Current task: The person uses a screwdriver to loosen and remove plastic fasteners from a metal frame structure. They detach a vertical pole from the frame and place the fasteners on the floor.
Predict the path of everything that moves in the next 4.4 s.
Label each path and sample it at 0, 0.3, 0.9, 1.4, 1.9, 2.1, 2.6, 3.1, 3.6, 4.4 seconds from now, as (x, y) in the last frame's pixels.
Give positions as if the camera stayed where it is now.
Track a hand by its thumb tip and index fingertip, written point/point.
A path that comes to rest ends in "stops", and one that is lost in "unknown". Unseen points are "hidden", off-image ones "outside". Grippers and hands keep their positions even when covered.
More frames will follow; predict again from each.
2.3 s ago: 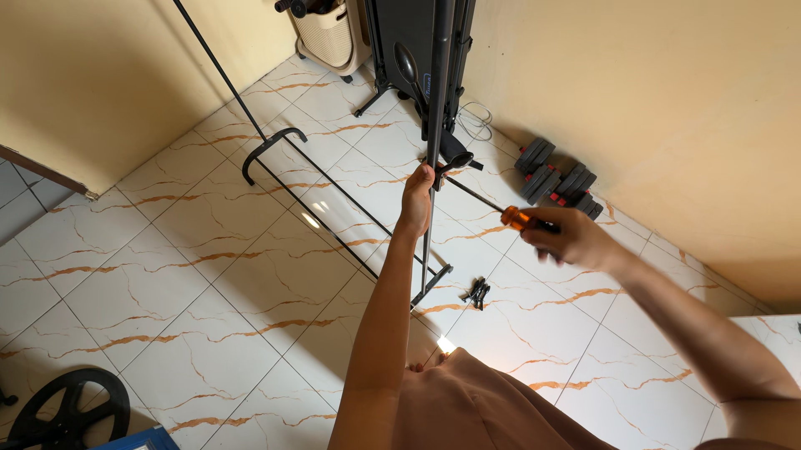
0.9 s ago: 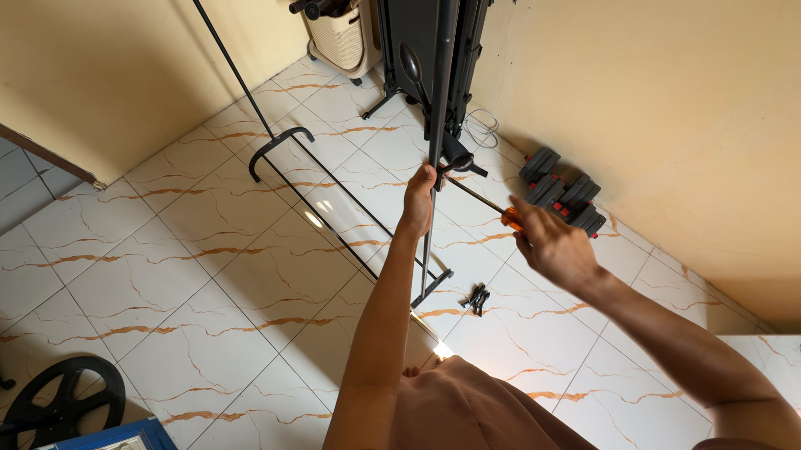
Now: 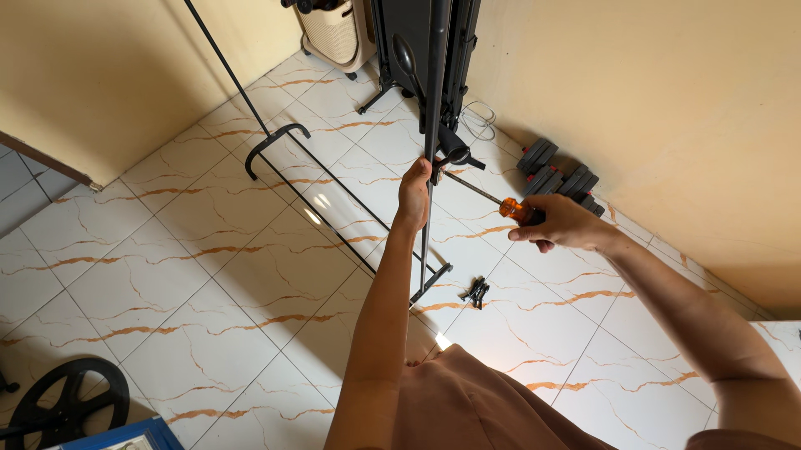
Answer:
left hand: (423, 158)/(437, 168) (421, 156)/(436, 169) (420, 163)/(436, 168) (417, 162)/(436, 166) (418, 163)/(435, 168) (415, 162)/(435, 168) (415, 164)/(435, 167) (418, 165)/(438, 171) (417, 166)/(434, 171) (433, 172)/(436, 167)
right hand: (510, 236)/(525, 231) (539, 231)/(521, 205) (537, 227)/(522, 220) (526, 232)/(527, 229) (518, 239)/(529, 222) (532, 230)/(516, 227) (524, 233)/(513, 228) (522, 240)/(523, 230) (523, 244)/(536, 225) (523, 230)/(533, 206)

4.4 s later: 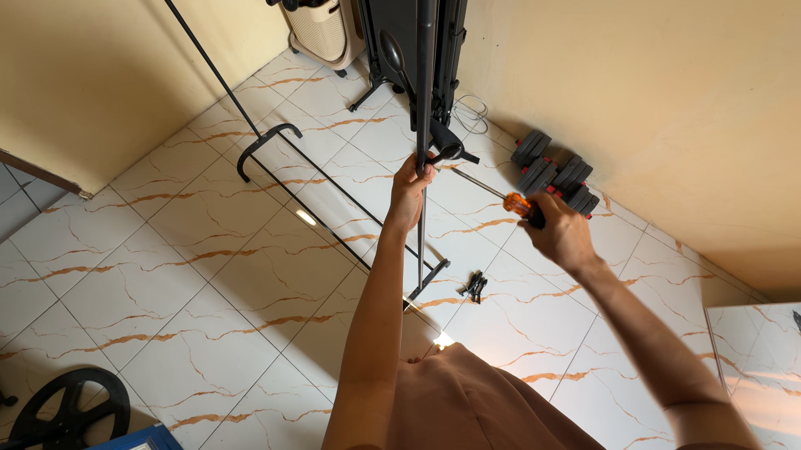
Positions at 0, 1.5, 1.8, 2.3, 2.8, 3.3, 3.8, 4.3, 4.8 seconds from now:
orange and black screwdriver: (511, 201) (414, 186) (413, 184) (409, 189) (480, 270) (533, 330) (533, 325) (533, 319) (556, 276)
black spoon-shaped plastic hook: (439, 156) (447, 156) (446, 153) (469, 160) (568, 215) (577, 347) (547, 354) (558, 322) hidden
left hand: (432, 166)/(435, 161) (427, 166)/(431, 173) (425, 167)/(428, 174) (421, 169)/(423, 177) (481, 251)/(487, 255) (538, 324)/(540, 328) (540, 322)/(540, 324) (539, 314)/(536, 318) (529, 257)/(536, 260)
right hand: (523, 223)/(533, 199) (436, 172)/(447, 165) (435, 175)/(444, 169) (452, 180)/(455, 175) (559, 229)/(558, 225) (566, 353)/(569, 350) (541, 360)/(543, 358) (547, 326)/(537, 323) (565, 289)/(552, 283)

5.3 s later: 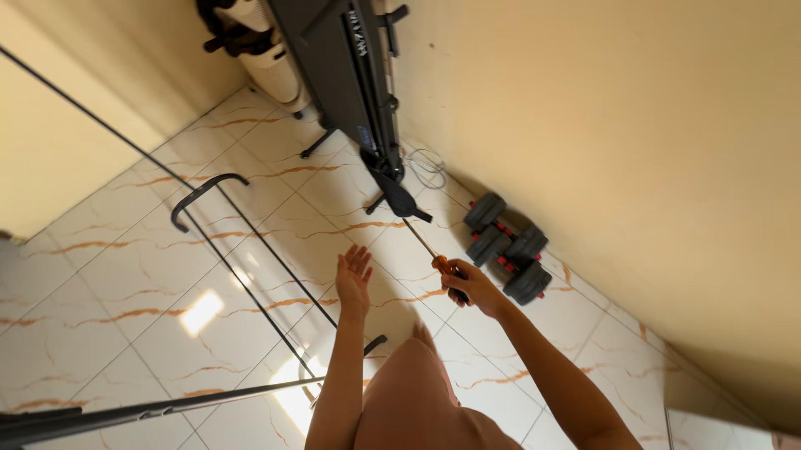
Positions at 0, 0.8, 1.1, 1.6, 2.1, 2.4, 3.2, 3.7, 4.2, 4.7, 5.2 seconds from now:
orange and black screwdriver: (439, 262) (257, 213) (208, 236) (155, 289) (130, 321) (126, 321) (110, 307) (123, 314) (110, 299) (108, 317) (96, 286)
left hand: (338, 255)/(356, 244) (241, 295)/(240, 281) (256, 307)/(247, 299) (239, 401)/(214, 416) (158, 406)/(140, 423) (157, 406)/(138, 422) (152, 392)/(138, 404) (154, 399)/(139, 412) (153, 389)/(140, 400) (158, 382)/(149, 389) (159, 386)/(155, 388)
right hand: (443, 275)/(439, 273) (268, 203)/(267, 218) (223, 220)/(214, 238) (170, 261)/(148, 281) (145, 290)/(117, 316) (144, 291)/(109, 315) (130, 285)/(90, 313) (140, 276)/(124, 317) (119, 267)/(126, 290) (119, 279)/(81, 313) (109, 258)/(51, 283)

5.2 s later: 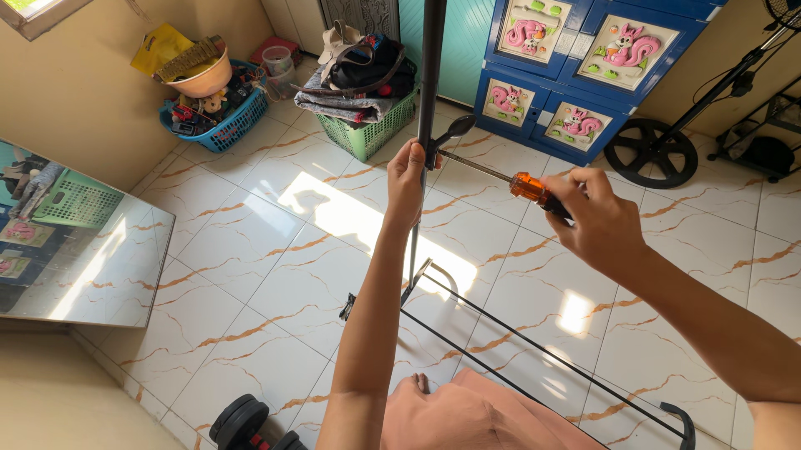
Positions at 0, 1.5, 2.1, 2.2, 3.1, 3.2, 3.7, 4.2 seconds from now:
right hand: (535, 211)/(550, 169) (561, 202)/(545, 190) (563, 186)/(550, 195) (555, 203)/(556, 181) (535, 220)/(542, 201) (545, 215)/(540, 204) (544, 218)/(543, 195) (543, 219)/(557, 170)

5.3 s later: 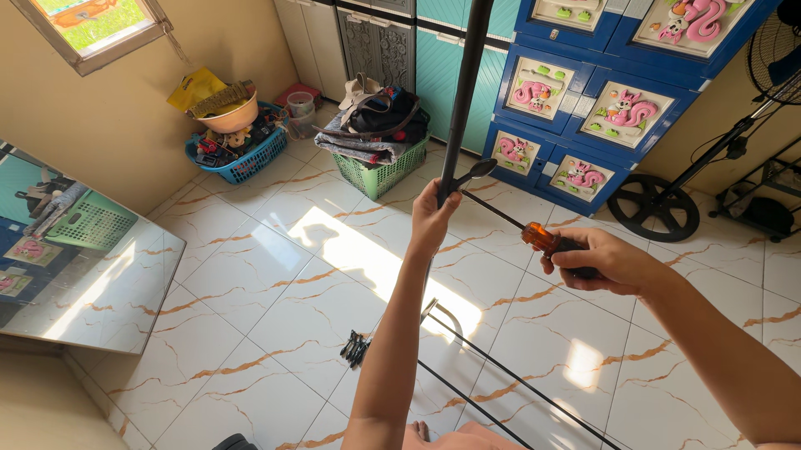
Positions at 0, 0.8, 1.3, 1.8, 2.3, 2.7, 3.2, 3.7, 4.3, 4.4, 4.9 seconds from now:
orange and black screwdriver: (531, 233) (539, 221) (537, 227) (537, 225) (546, 215) (544, 238) (546, 229) (544, 216) (544, 217) (543, 228) (541, 227)
left hand: (460, 193)/(456, 191) (459, 198)/(455, 194) (460, 198)/(455, 193) (459, 197)/(458, 192) (395, 176)/(456, 188) (397, 178)/(456, 187) (415, 175)/(455, 189) (428, 178)/(452, 189) (431, 185)/(451, 192) stops
right hand: (553, 260)/(542, 246) (570, 250)/(558, 218) (562, 252)/(549, 235) (551, 257)/(560, 220) (562, 250)/(570, 217) (574, 260)/(551, 247) (561, 254)/(561, 246) (569, 258)/(572, 219) (552, 243)/(556, 214) (546, 258)/(555, 227) (565, 255)/(560, 217)

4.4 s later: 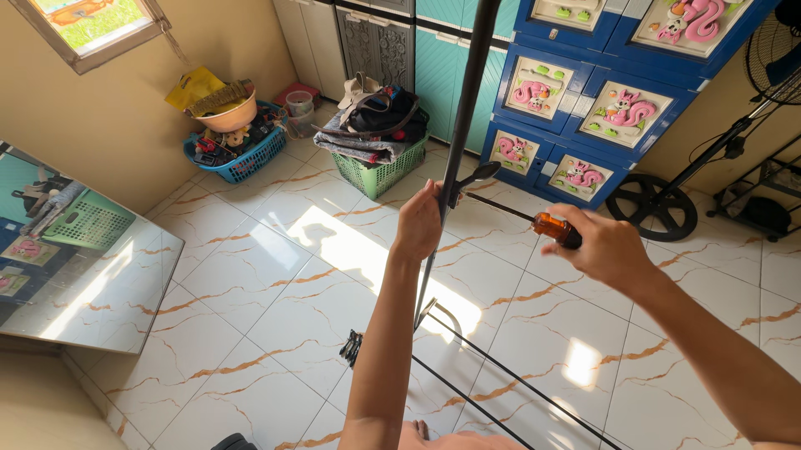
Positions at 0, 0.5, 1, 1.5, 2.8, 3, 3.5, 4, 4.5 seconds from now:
orange and black screwdriver: (539, 222) (538, 221) (540, 229) (531, 230) (426, 201) (430, 200) (407, 219) (539, 250) (533, 228)
left hand: (427, 180)/(448, 190) (428, 181)/(448, 184) (426, 188)/(446, 189) (426, 187)/(447, 187) (436, 184)/(441, 180) (443, 183)/(447, 186) (408, 199)/(420, 204) (434, 206)/(432, 193) (438, 190)/(439, 180)
right hand: (543, 253)/(552, 222) (562, 249)/(557, 212) (581, 239)/(553, 231) (546, 244)/(536, 232) (452, 189)/(452, 178) (455, 189)/(455, 180) (472, 224)/(466, 212) (548, 279)/(543, 252) (542, 250)/(547, 226)

